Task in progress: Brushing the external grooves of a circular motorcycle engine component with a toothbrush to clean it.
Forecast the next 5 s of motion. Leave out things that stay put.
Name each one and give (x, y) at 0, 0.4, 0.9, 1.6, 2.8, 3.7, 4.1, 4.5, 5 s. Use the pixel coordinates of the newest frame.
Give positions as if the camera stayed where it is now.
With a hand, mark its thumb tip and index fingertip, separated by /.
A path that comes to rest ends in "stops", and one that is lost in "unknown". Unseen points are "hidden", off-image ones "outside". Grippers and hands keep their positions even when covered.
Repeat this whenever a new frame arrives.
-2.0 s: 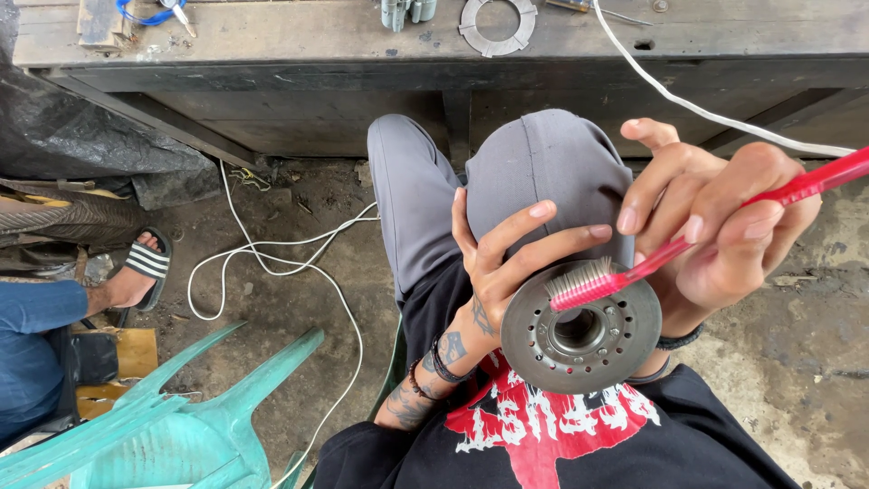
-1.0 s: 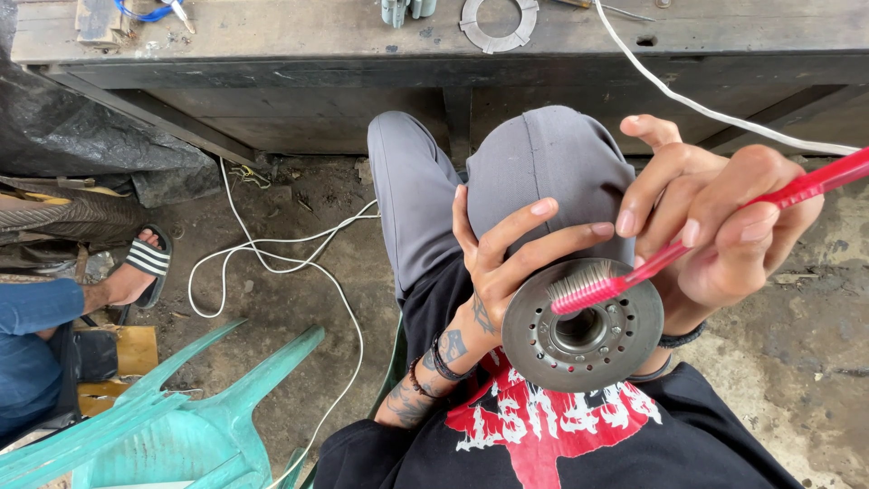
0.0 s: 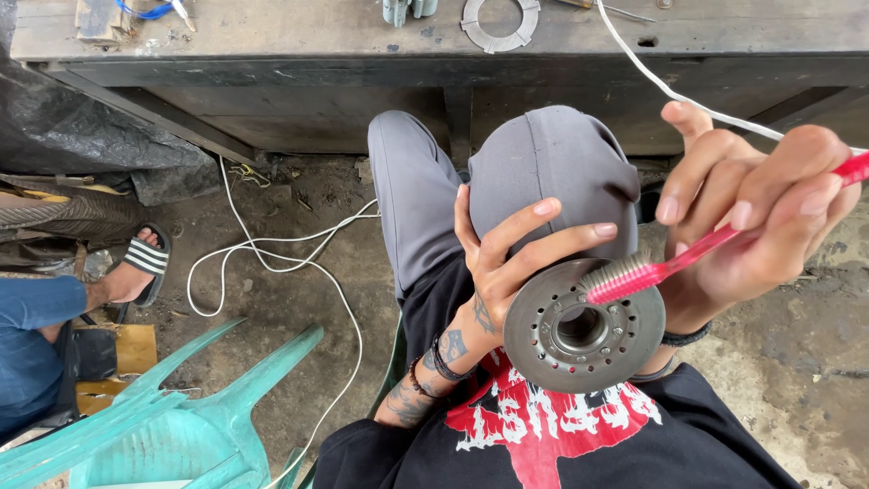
red toothbrush: (720, 235) (700, 246) (678, 261) (711, 239) (683, 255) (723, 230) (695, 248) (685, 252) (679, 255)
left hand: (572, 285)/(592, 268) (568, 287)/(581, 275) (571, 285)/(586, 271) (570, 288)/(584, 274) (570, 289)/(589, 274) (571, 287)/(583, 275) (570, 288)/(585, 275) (571, 287)/(579, 282) (572, 290)/(589, 274)
right hand: (824, 180)/(748, 209) (797, 189)/(723, 230) (764, 219)/(695, 248) (815, 189)/(738, 218) (768, 212)/(708, 240) (836, 172)/(756, 202) (793, 202)/(721, 227) (772, 208)/(712, 232) (760, 209)/(700, 236)

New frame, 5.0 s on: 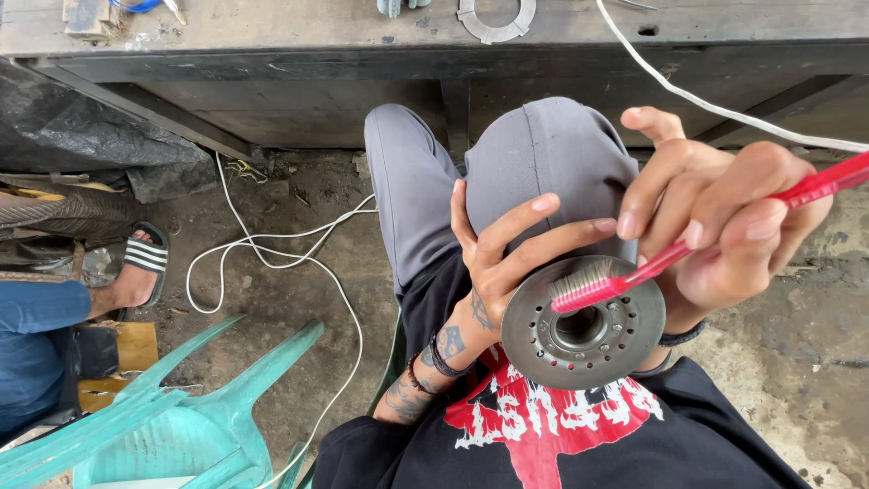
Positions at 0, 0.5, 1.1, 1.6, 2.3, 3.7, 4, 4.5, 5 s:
red toothbrush: (680, 250) (687, 246) (712, 237) (715, 249) (675, 269) (674, 268) (716, 246) (722, 244) (710, 248)
left hand: (570, 286)/(588, 269) (570, 286)/(576, 283) (567, 292)/(580, 276) (570, 282)/(591, 268) (574, 277)/(593, 266) (573, 284)/(592, 268) stops
right hand: (765, 203)/(702, 231) (772, 198)/(713, 225) (813, 188)/(741, 216) (826, 200)/(746, 229) (747, 230)/(693, 259) (746, 232)/(691, 258) (811, 196)/(744, 228) (838, 191)/(754, 215) (817, 192)/(740, 225)

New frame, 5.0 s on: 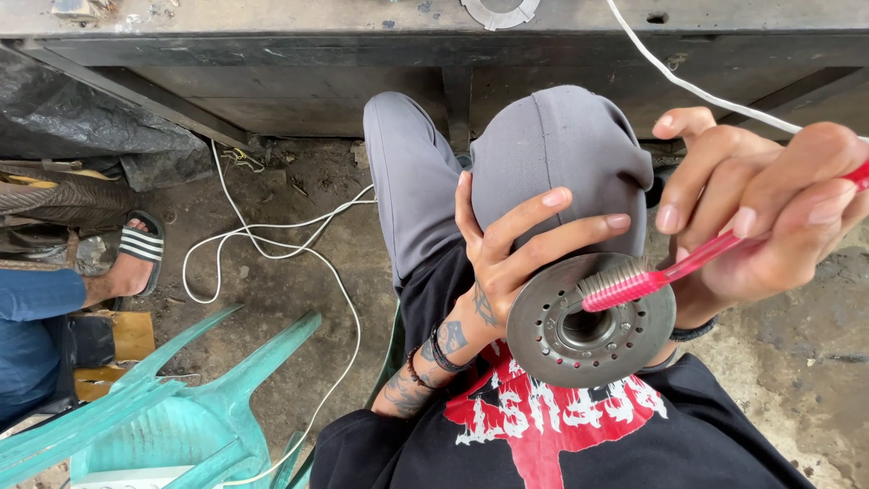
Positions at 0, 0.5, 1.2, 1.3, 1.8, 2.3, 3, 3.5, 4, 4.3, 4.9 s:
red toothbrush: (722, 243) (692, 256) (718, 247) (691, 258) (695, 256) (686, 260) (721, 247) (718, 249) (698, 258) (695, 257) (686, 261)
right hand: (841, 187)/(754, 220) (781, 206)/(718, 236) (833, 211)/(739, 235) (785, 211)/(716, 240) (796, 209)/(722, 242) (782, 214)/(716, 240) (835, 205)/(743, 241) (828, 201)/(739, 245) (805, 207)/(731, 230) (789, 206)/(728, 232) (779, 219)/(714, 244)

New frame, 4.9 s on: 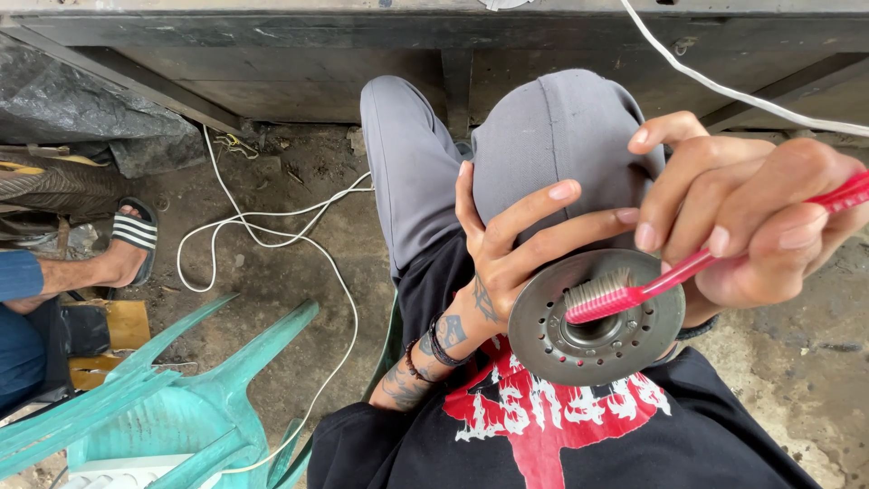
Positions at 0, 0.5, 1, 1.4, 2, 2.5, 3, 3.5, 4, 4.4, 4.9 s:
red toothbrush: (702, 257) (704, 259) (729, 244) (707, 252) (711, 256) (727, 247) (706, 258) (720, 253) (738, 243) (709, 257) (743, 235)
left hand: (586, 280)/(610, 257) (583, 283)/(596, 265) (586, 280)/(595, 270) (583, 277)/(600, 264) (581, 278)/(596, 268) (583, 277)/(598, 267) (581, 276)/(600, 265) (587, 277)/(601, 267) (589, 280)/(599, 267) (581, 276)/(606, 257) (585, 282)/(602, 265)
right hand: (809, 215)/(731, 239) (823, 216)/(738, 240) (862, 208)/(750, 237) (809, 199)/(740, 225) (832, 207)/(749, 229) (855, 200)/(758, 225) (824, 204)/(741, 231) (844, 208)/(744, 243) (858, 193)/(773, 223) (839, 212)/(742, 243) (850, 167)/(781, 215)

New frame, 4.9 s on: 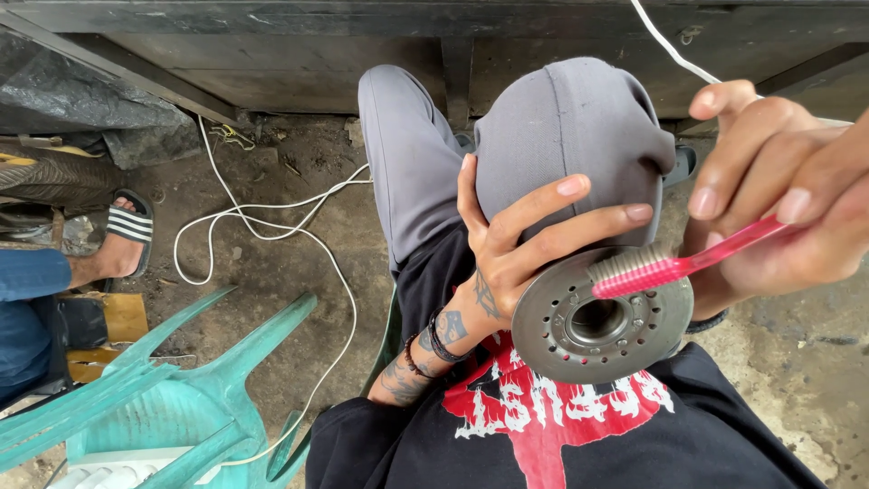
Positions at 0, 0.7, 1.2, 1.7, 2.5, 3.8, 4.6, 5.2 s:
red toothbrush: (755, 231) (755, 233) (766, 229) (745, 235) (725, 245) (745, 240) (757, 232) (730, 275)
left hand: (592, 279)/(608, 261) (592, 283)/(613, 259) (594, 280)/(620, 252) (595, 281)/(607, 264) (594, 272)/(614, 256) (597, 284)/(618, 260) (586, 287)/(611, 260) (582, 281)/(624, 251)
right hand: outside/(795, 210) (857, 166)/(792, 215) (832, 169)/(803, 212) (853, 167)/(783, 211) (844, 198)/(747, 238) (827, 179)/(783, 223) outside/(795, 213) (862, 235)/(760, 260)

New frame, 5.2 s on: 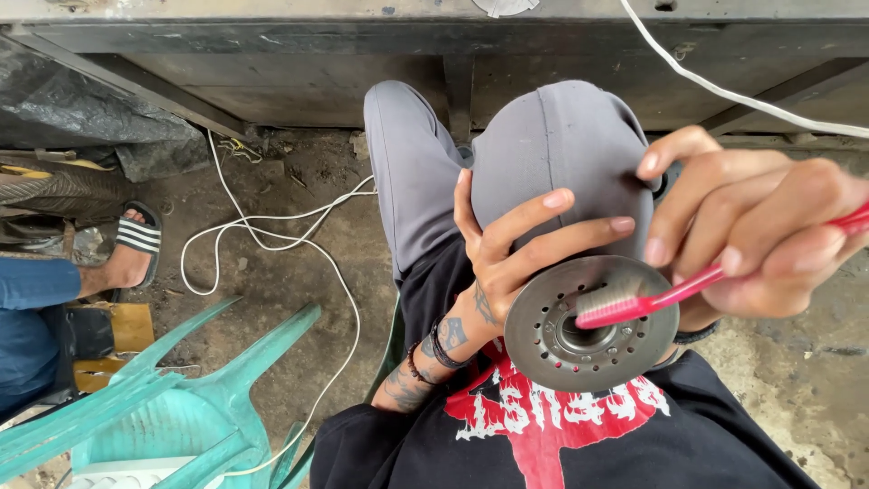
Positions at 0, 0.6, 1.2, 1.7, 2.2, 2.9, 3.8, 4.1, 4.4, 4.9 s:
red toothbrush: (713, 274) (681, 300) (667, 284) (670, 275) (680, 281) (693, 271) (695, 267) (704, 275) (692, 278) (697, 276)
left hand: (575, 281)/(615, 254) (570, 275)/(594, 259) (575, 266)/(600, 247) (575, 264)/(600, 246) (580, 272)/(608, 251) (577, 280)/(603, 254) (580, 278)/(606, 252) (575, 274)/(598, 262) (579, 276)/(607, 255) (577, 277)/(608, 254)
right hand: (827, 233)/(742, 260) (770, 293)/(696, 295) (748, 269)/(687, 275) (750, 246)/(693, 262) (753, 256)/(707, 272) (807, 251)/(718, 264) (810, 238)/(728, 251) (813, 246)/(735, 267) (796, 261)/(716, 268) (798, 251)/(727, 268)

